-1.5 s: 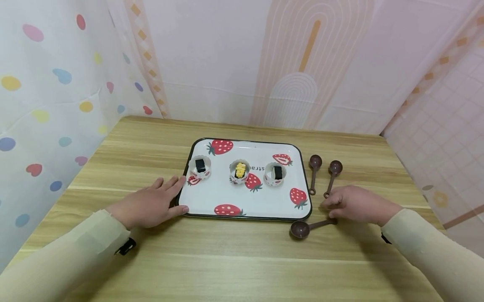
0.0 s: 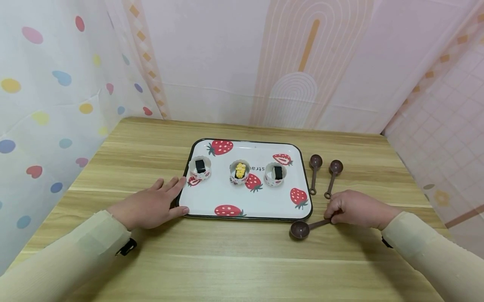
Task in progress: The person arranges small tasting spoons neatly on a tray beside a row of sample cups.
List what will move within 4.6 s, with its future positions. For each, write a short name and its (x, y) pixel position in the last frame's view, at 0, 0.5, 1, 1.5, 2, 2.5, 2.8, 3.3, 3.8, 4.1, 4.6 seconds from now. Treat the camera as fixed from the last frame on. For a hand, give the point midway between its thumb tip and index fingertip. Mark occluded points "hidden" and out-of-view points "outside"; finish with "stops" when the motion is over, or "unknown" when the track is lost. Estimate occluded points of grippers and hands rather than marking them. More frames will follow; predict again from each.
brown plastic spoon: (312, 227) (311, 226) (308, 220) (298, 202) (292, 190) (286, 179) (279, 174) (268, 169) (255, 168) (244, 168) (230, 169)
right hand: (315, 221) (317, 222) (318, 222) (308, 213) (301, 205) (292, 198) (283, 196) (272, 193) (255, 194) (242, 197) (223, 197)

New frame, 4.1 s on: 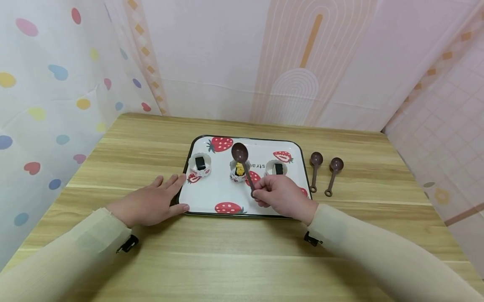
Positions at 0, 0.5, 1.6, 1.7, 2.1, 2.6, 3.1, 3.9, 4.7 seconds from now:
brown plastic spoon: (245, 166) (230, 166) (218, 171) (218, 171) stops
right hand: (243, 195) (224, 194) (208, 198) stops

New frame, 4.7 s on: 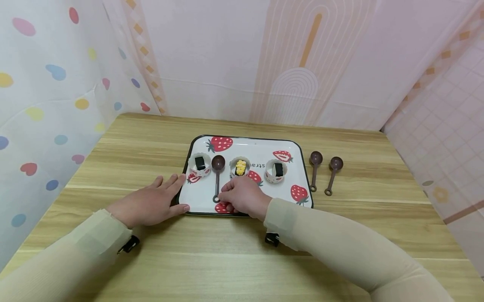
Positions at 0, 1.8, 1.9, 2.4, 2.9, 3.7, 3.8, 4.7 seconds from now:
right hand: (208, 197) (259, 159) (262, 159) (277, 158) unknown

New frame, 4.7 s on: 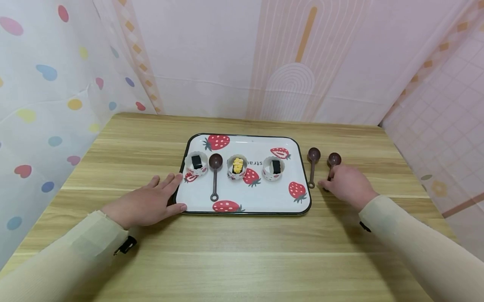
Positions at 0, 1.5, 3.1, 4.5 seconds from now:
brown plastic spoon: (332, 169) (332, 169) (325, 156) (310, 152)
right hand: (313, 186) (318, 188) (311, 179) (297, 177)

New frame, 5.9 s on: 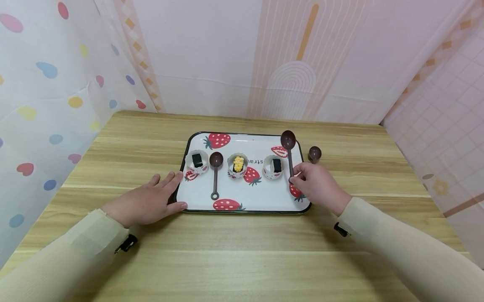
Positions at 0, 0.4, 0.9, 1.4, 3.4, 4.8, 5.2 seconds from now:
brown plastic spoon: (290, 154) (286, 155) (279, 156) (268, 159) (256, 171) stops
right hand: (280, 179) (276, 180) (269, 181) (260, 184) (244, 195) stops

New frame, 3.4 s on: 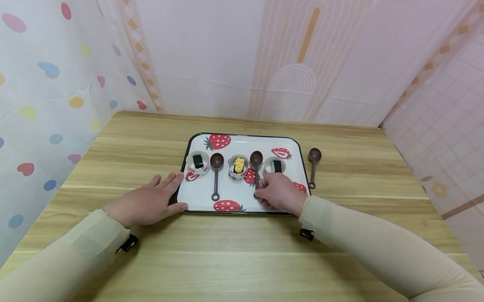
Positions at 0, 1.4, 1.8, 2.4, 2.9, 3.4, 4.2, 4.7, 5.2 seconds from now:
right hand: (245, 196) (245, 197) (245, 199) (247, 193) (250, 188) (250, 175) (253, 168) stops

